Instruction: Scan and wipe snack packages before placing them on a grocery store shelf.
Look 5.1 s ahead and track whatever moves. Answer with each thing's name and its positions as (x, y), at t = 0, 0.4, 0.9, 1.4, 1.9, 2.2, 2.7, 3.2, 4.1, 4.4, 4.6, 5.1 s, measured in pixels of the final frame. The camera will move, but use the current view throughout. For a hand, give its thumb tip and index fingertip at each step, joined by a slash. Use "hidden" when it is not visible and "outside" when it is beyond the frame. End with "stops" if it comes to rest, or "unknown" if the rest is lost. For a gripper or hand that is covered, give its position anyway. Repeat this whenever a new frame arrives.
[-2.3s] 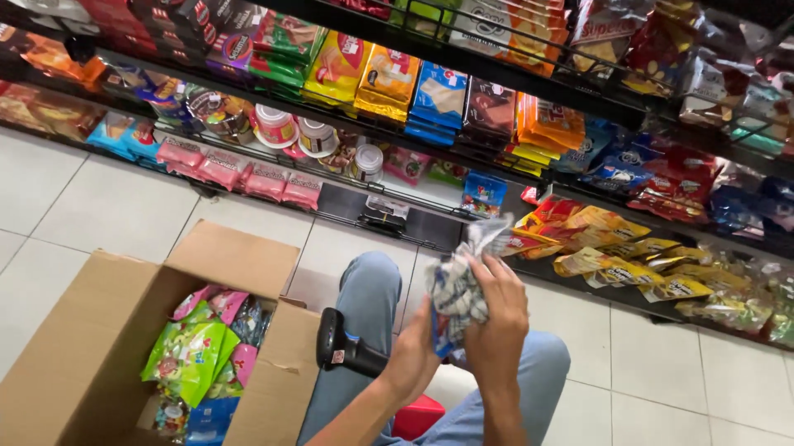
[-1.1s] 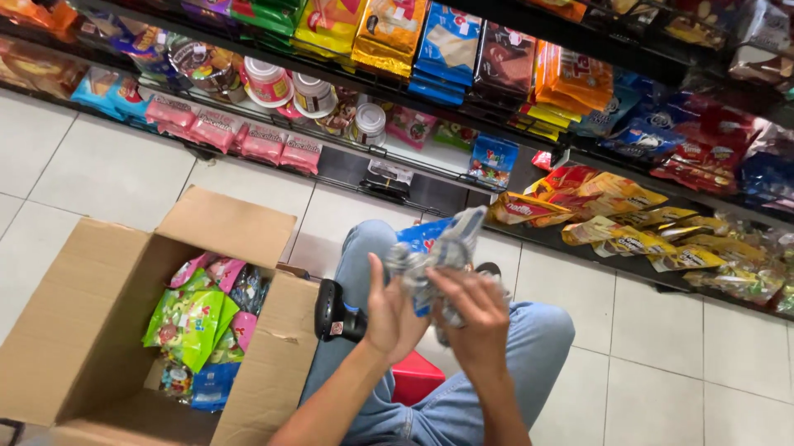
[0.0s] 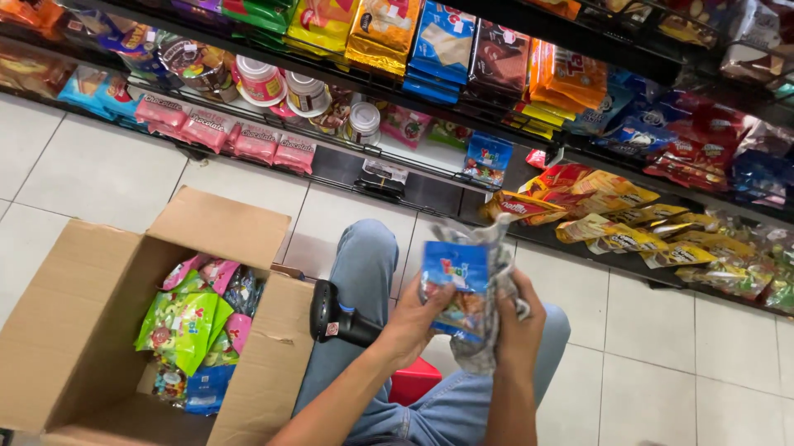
blue candy packet: (454, 289) (421, 299) (427, 285) (444, 303) (421, 286) (438, 270) (385, 241) (357, 247) (342, 247) (354, 249) (329, 245) (321, 233)
checkered cloth: (491, 291) (437, 254) (462, 251) (472, 256) (458, 267) (442, 267) (555, 342) (538, 351) stops
black barcode scanner: (336, 318) (336, 318) (336, 318) (336, 318) (336, 318) (336, 318) (336, 318) (336, 318) (414, 329) (398, 338) (374, 348) (337, 373)
left hand: (445, 287)/(445, 267) (405, 271)/(439, 263) (405, 266)/(441, 260) (420, 281)/(451, 274) (394, 256)/(436, 250) (412, 272)/(443, 269) (343, 229)/(397, 218) (311, 232)/(368, 216) (292, 233)/(355, 216) (312, 242)/(364, 229) (298, 235)/(348, 217) (285, 222)/(337, 206)
right hand: (497, 293)/(505, 271) (443, 295)/(443, 268) (442, 292)/(443, 263) (469, 272)/(476, 242) (452, 291)/(457, 265) (434, 294)/(439, 269) (561, 336)/(564, 309) (429, 354)/(436, 304) (413, 359)/(418, 343) (396, 371)/(400, 358) (385, 384)/(389, 335) (355, 401)/(345, 341)

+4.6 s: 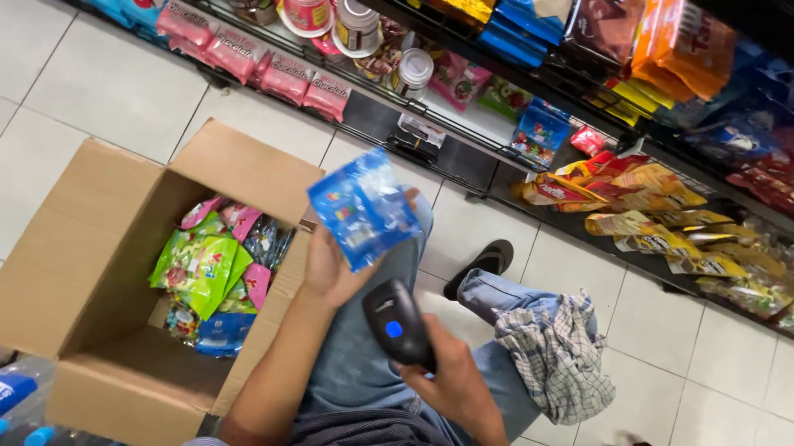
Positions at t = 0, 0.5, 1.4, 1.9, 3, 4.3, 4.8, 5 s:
blue candy packet: (363, 209) (354, 194) (550, 166) (548, 151) (535, 148) stops
blue candy packet: (225, 334) (225, 334) (225, 334) (225, 334) (225, 334) (225, 334) (209, 325) (183, 256)
black barcode scanner: (398, 326) (352, 341) (367, 348) stops
left hand: (334, 194)/(389, 182) (320, 178)/(376, 167) (531, 164)/(527, 154) (519, 149)/(520, 130) (515, 165)/(513, 136) (202, 329)/(190, 320) (204, 316)/(193, 311) (184, 257)/(171, 251)
right hand: (402, 362)/(413, 313) (368, 374)/(366, 313) (556, 186)/(555, 178) (562, 158)/(562, 153) (549, 167)/(556, 157) unknown

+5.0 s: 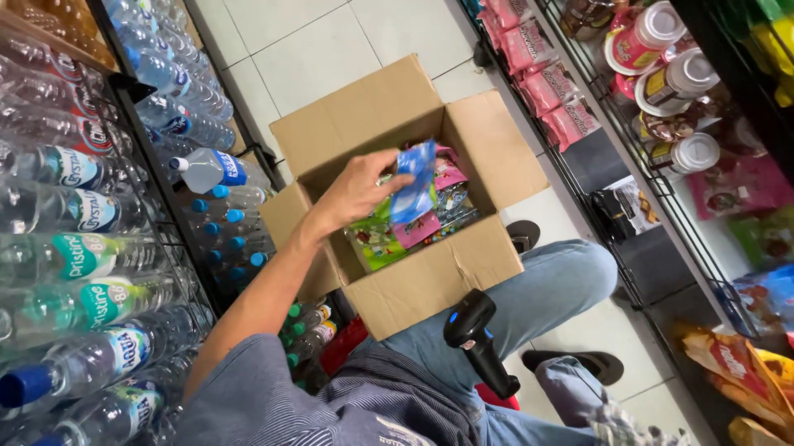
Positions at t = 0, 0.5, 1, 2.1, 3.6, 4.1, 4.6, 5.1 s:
blue candy packet: (413, 182) (607, 247) (601, 327) (618, 312) (641, 380) (711, 355) (639, 364) (746, 338)
checkered cloth: (630, 427) (685, 419) (664, 327) (643, 320) outside (663, 398) (701, 408) (660, 372)
left hand: (411, 183)/(402, 173) (582, 215)/(597, 203) (638, 276)/(685, 313) (649, 265)/(726, 291) (629, 379)/(640, 373) (623, 339)/(649, 334) (622, 318)/(667, 348) (650, 276)/(721, 304)

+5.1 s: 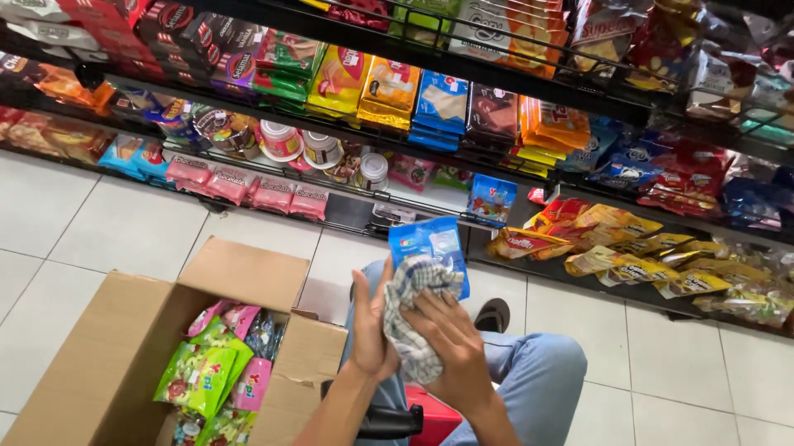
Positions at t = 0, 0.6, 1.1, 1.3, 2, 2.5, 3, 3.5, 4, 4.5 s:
blue candy packet: (429, 254) (412, 275) (392, 255) (394, 252) (373, 248) (377, 252) (375, 254) (406, 303) (488, 258) (495, 207)
checkered cloth: (418, 313) (447, 315) (579, 385) (550, 375) stops
black barcode scanner: (377, 421) (377, 421) (377, 421) (377, 421) (358, 389) (391, 353) (328, 441) hidden hidden hidden
left hand: (352, 271)/(413, 245) (370, 287)/(397, 259) (359, 261)/(378, 245) (341, 257)/(376, 240) (307, 260)/(358, 242) (309, 263)/(358, 248) (349, 245)/(364, 241) (404, 266)/(415, 304) (470, 264)/(476, 264) (465, 219)/(466, 196)
right hand: (412, 342)/(420, 301) (442, 309)/(457, 273) (556, 373)/(590, 344) (506, 403)/(541, 345) (381, 424)/(385, 383) (403, 384)/(407, 366) (367, 438)/(346, 424) (436, 315)/(454, 277) (508, 265)/(504, 250) (521, 206)/(522, 203)

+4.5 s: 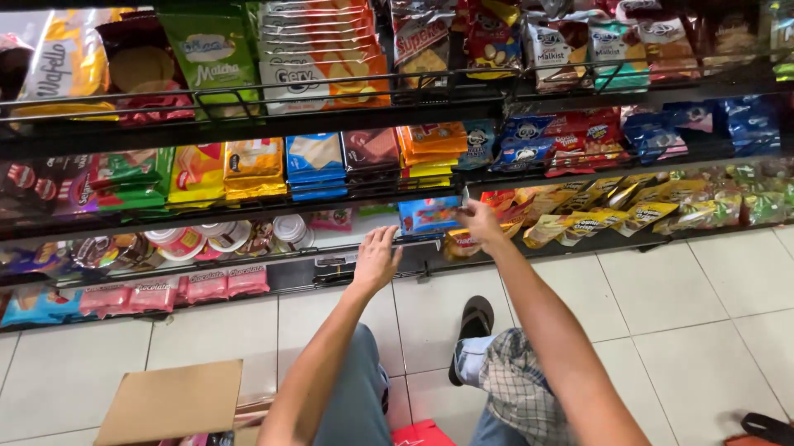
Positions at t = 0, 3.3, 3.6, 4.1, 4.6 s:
blue candy packet: (432, 216) (369, 243) stops
green candy packet: hidden (210, 409) (258, 409) (267, 424) hidden
checkered cloth: (526, 387) outside outside (265, 437) (272, 445)
left hand: (401, 249)/(394, 227) (194, 403)/(225, 381) (252, 412)/(300, 363) (235, 435)/(311, 371) (261, 421)/(325, 372)
right hand: (450, 213)/(451, 209) outside (292, 433)/(267, 393) (298, 427)/(286, 378) (298, 442)/(284, 395)

